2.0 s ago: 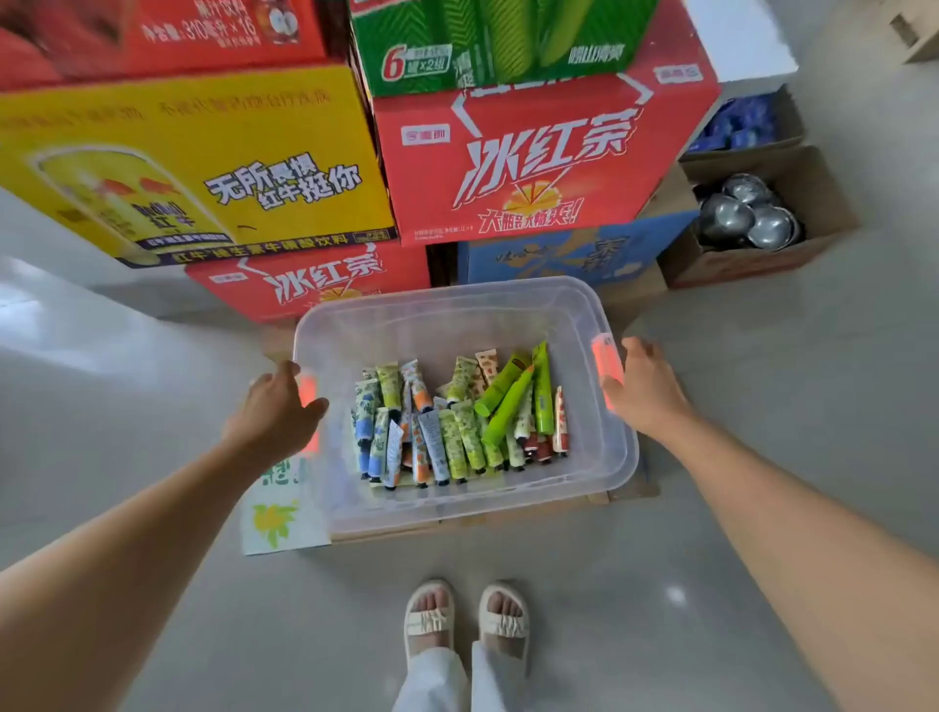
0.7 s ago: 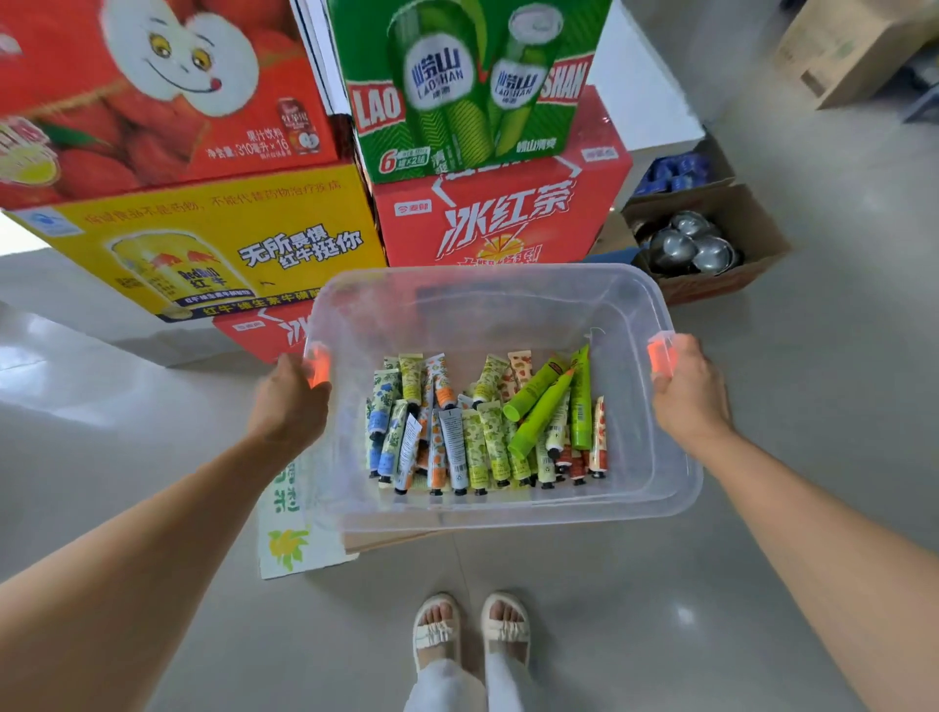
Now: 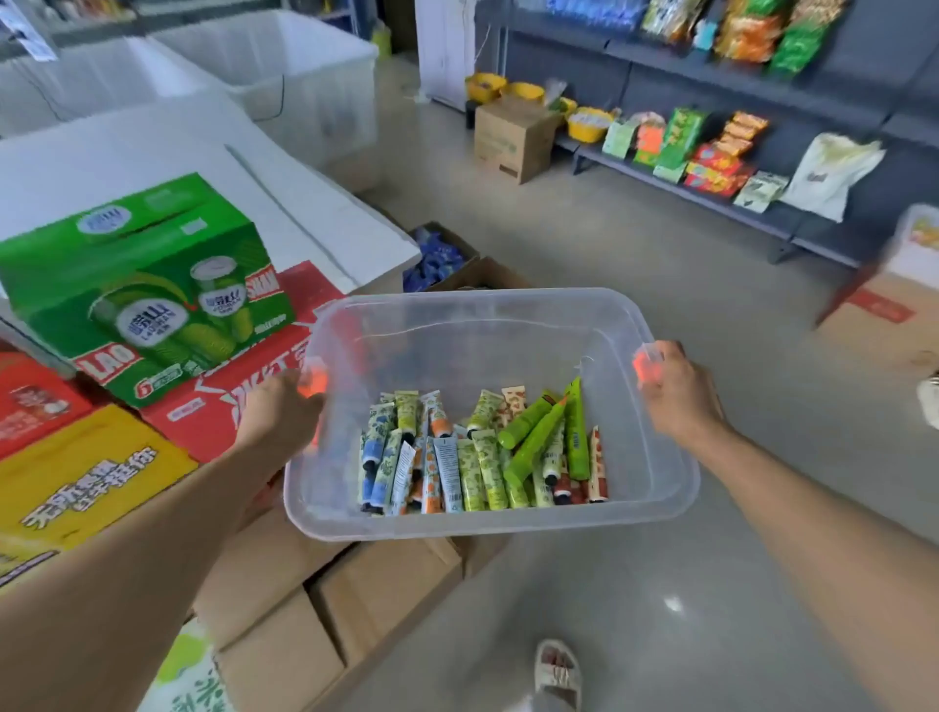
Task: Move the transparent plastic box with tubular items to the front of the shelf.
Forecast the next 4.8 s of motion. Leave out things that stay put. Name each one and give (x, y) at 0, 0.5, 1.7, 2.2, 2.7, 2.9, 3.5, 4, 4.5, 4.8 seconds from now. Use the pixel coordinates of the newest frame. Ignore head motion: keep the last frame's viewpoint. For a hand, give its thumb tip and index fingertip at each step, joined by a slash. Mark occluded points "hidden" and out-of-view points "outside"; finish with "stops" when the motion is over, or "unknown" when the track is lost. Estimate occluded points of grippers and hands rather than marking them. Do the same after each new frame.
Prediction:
transparent plastic box with orange handles: (489, 415) (648, 305) (699, 103) (656, 55) (608, 20) (587, 9) (541, 8) (528, 28) (520, 51) (521, 67)
left hand: (315, 388)/(305, 393) (505, 277)/(498, 285) (615, 86)/(605, 92) (587, 42)/(580, 47) (552, 7)/(545, 11) outside/(528, 1) outside (497, 11)/(495, 13) (495, 38)/(494, 39) (496, 55)/(496, 56)
right hand: (651, 372)/(649, 356) (791, 274)/(792, 264) (787, 87)/(786, 83) (726, 44)/(728, 41) (664, 12)/(662, 10) outside (589, 11)/(591, 12) (571, 35)/(577, 35) (553, 57)/(560, 57) (551, 73)/(558, 72)

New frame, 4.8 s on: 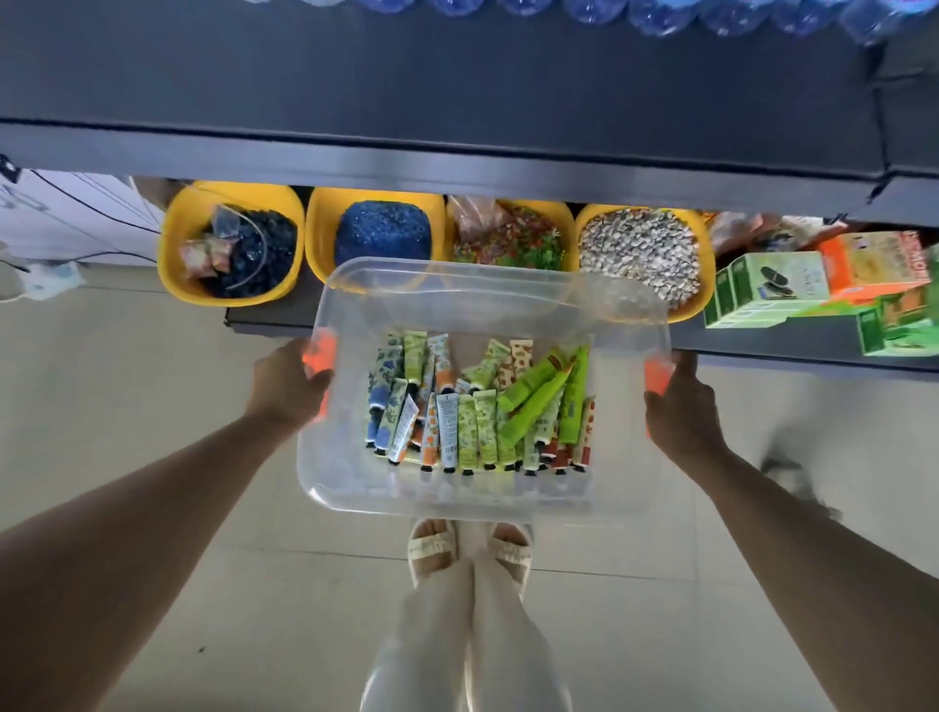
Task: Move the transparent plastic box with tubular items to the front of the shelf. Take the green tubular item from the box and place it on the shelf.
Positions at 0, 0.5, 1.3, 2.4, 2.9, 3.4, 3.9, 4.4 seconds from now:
large bright green tube: (531, 382) (531, 382) (531, 382) (540, 381) (532, 371) (504, 337) (599, 19) outside
large bright green tube: (534, 407) (534, 407) (534, 407) (532, 411) (536, 412) (588, 389) hidden hidden
left hand: (326, 368)/(313, 349) (340, 378)/(328, 360) (383, 409)/(371, 356) (520, 389)/(514, 370) (504, 389)/(503, 378) (460, 366)/(470, 356) unknown
right hand: (655, 394)/(671, 362) (647, 395)/(662, 363) (605, 433)/(619, 379) (549, 389)/(572, 379) (550, 379)/(554, 384) (600, 345)/(593, 335) unknown

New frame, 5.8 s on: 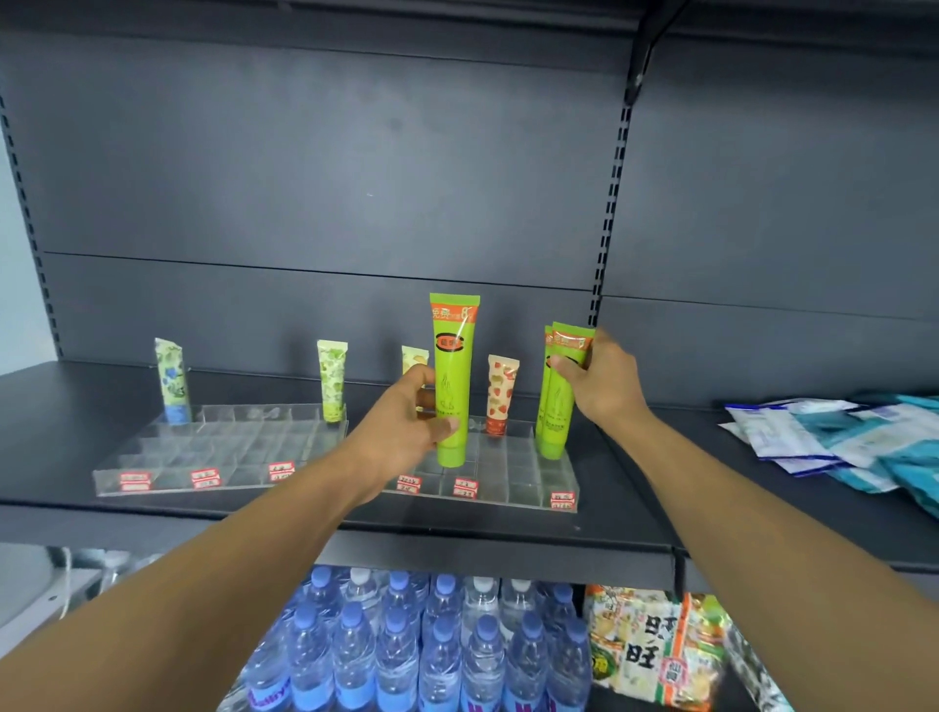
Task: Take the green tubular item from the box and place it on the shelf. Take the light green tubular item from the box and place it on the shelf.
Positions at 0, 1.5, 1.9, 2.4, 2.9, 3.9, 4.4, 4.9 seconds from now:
large bright green tube: (452, 379) (561, 399) (562, 397) (560, 408) stops
left hand: (458, 420)/(460, 388) (525, 433)/(521, 393) (511, 440)/(508, 400) (499, 446)/(499, 407) (495, 444)/(496, 402) outside outside outside
right hand: (554, 351)/(571, 349) (567, 331)/(573, 341) (568, 329)/(573, 340) (557, 345)/(564, 352) (561, 349)/(581, 323) outside outside outside

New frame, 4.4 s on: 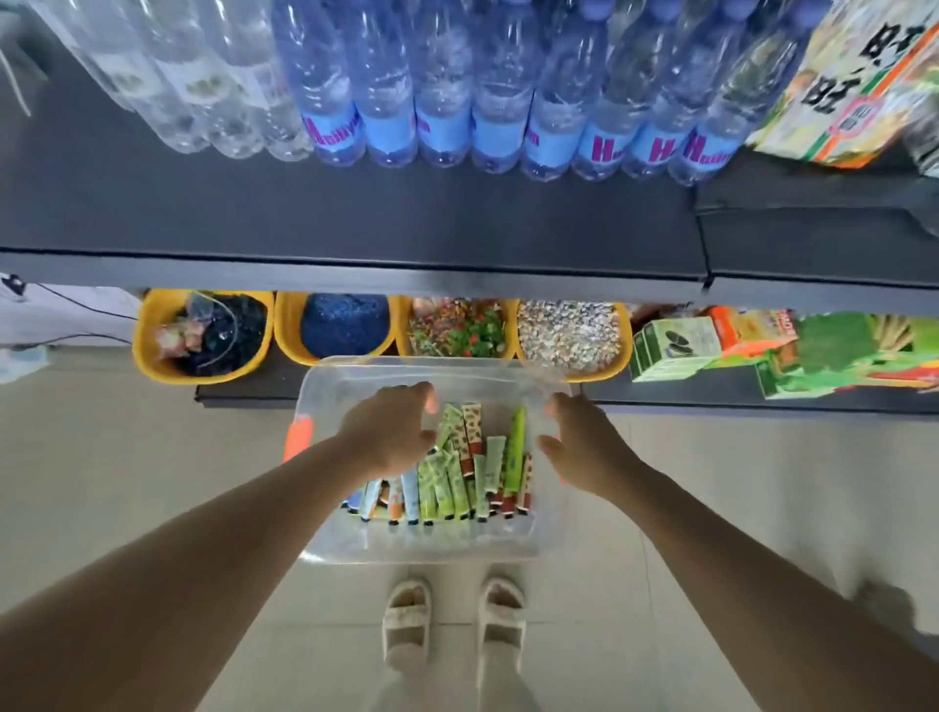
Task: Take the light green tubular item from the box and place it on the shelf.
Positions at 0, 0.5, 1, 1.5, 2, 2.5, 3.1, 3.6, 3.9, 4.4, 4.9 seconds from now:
large bright green tube: (515, 449) (515, 449) (509, 431) (513, 437) (807, 186) hidden hidden hidden hidden hidden hidden
small light green patterned tube: (448, 426) (448, 426) (450, 423) (441, 404) (496, 90) hidden hidden hidden hidden hidden hidden
left hand: (435, 429)/(431, 406) (431, 447)/(427, 430) (442, 437)/(437, 416) (421, 430)/(422, 404) (478, 195)/(474, 153) unknown
right hand: (539, 434)/(545, 406) (514, 453)/(525, 427) (511, 450)/(523, 412) (503, 424)/(511, 417) (779, 72)/(768, 125) unknown

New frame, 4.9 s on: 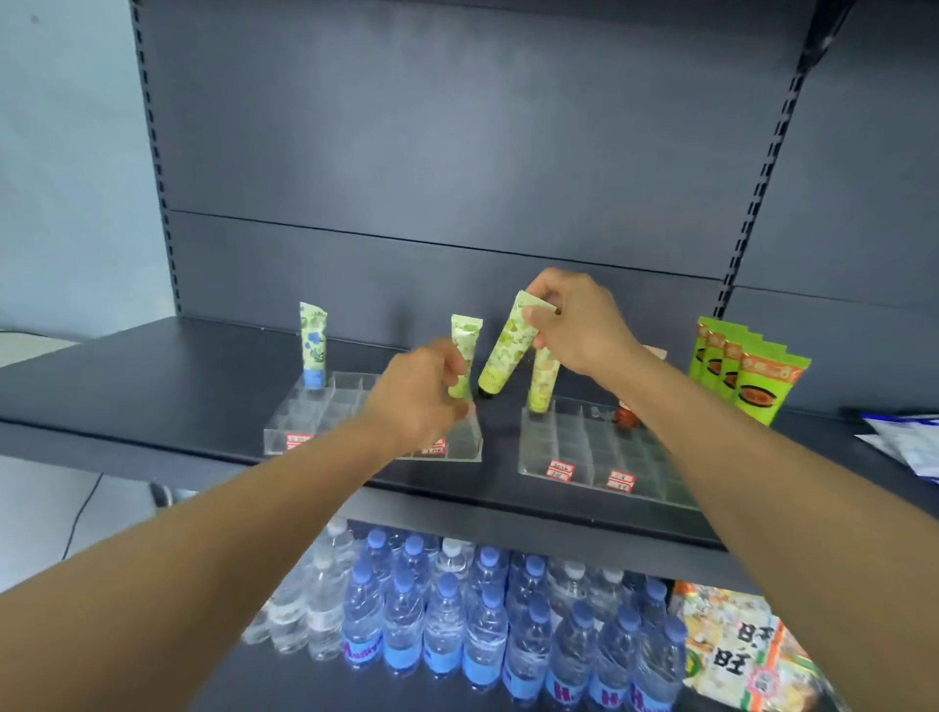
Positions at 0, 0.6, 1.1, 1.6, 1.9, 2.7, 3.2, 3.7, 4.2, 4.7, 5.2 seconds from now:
small light green patterned tube: (512, 344) (432, 342) (431, 354) stops
left hand: (472, 401)/(464, 372) (330, 451)/(321, 399) (318, 431)/(306, 400) (314, 429)/(309, 395) (352, 402)/(337, 374) (439, 363)/(431, 338) (435, 362)/(430, 338) (430, 365)/(414, 323) (375, 412)/(379, 387) outside outside
right hand: (527, 306)/(523, 311) (453, 315)/(438, 311) (453, 322)/(435, 311) (449, 321)/(433, 309) (455, 317)/(442, 289) (474, 341)/(478, 336) (476, 341)/(474, 337) (472, 343)/(487, 299) (457, 427)/(464, 376) outside outside

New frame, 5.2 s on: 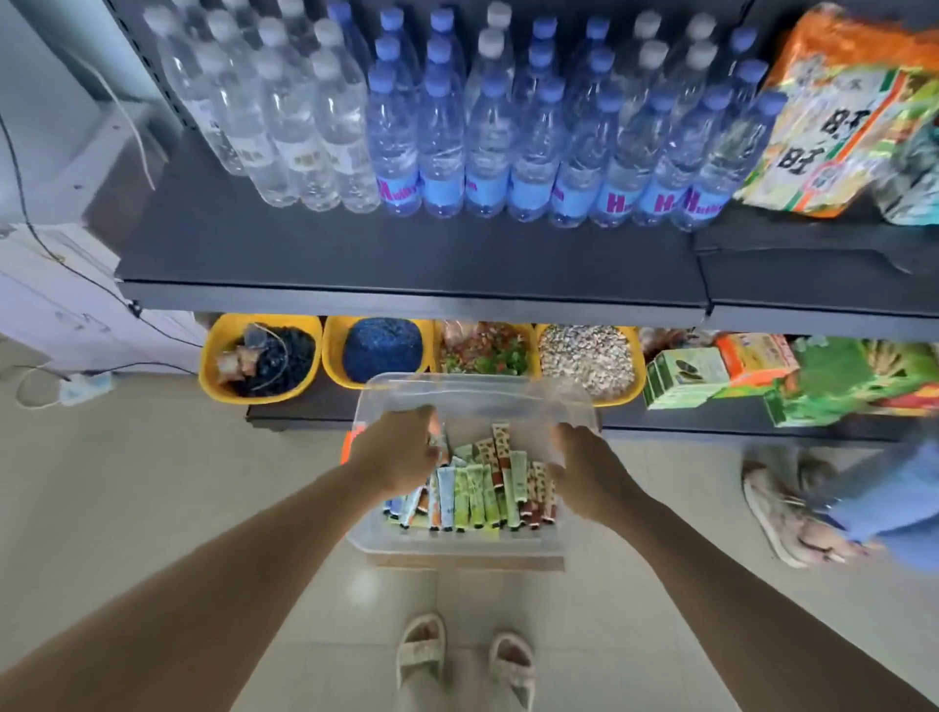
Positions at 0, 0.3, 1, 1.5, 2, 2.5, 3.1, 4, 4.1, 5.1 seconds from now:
small light green patterned tube: (477, 496) (477, 496) (476, 497) (466, 476) (442, 349) hidden hidden outside outside outside
small light green patterned tube: (490, 495) (490, 495) (490, 496) (502, 485) (534, 343) outside hidden outside outside outside
left hand: (436, 442)/(434, 427) (454, 484)/(451, 462) (475, 473)/(474, 454) (466, 461)/(461, 447) (441, 312)/(446, 299) unknown
right hand: (550, 460)/(550, 440) (526, 490)/(529, 475) (489, 495)/(485, 454) (500, 469)/(501, 446) (534, 322)/(538, 307) unknown

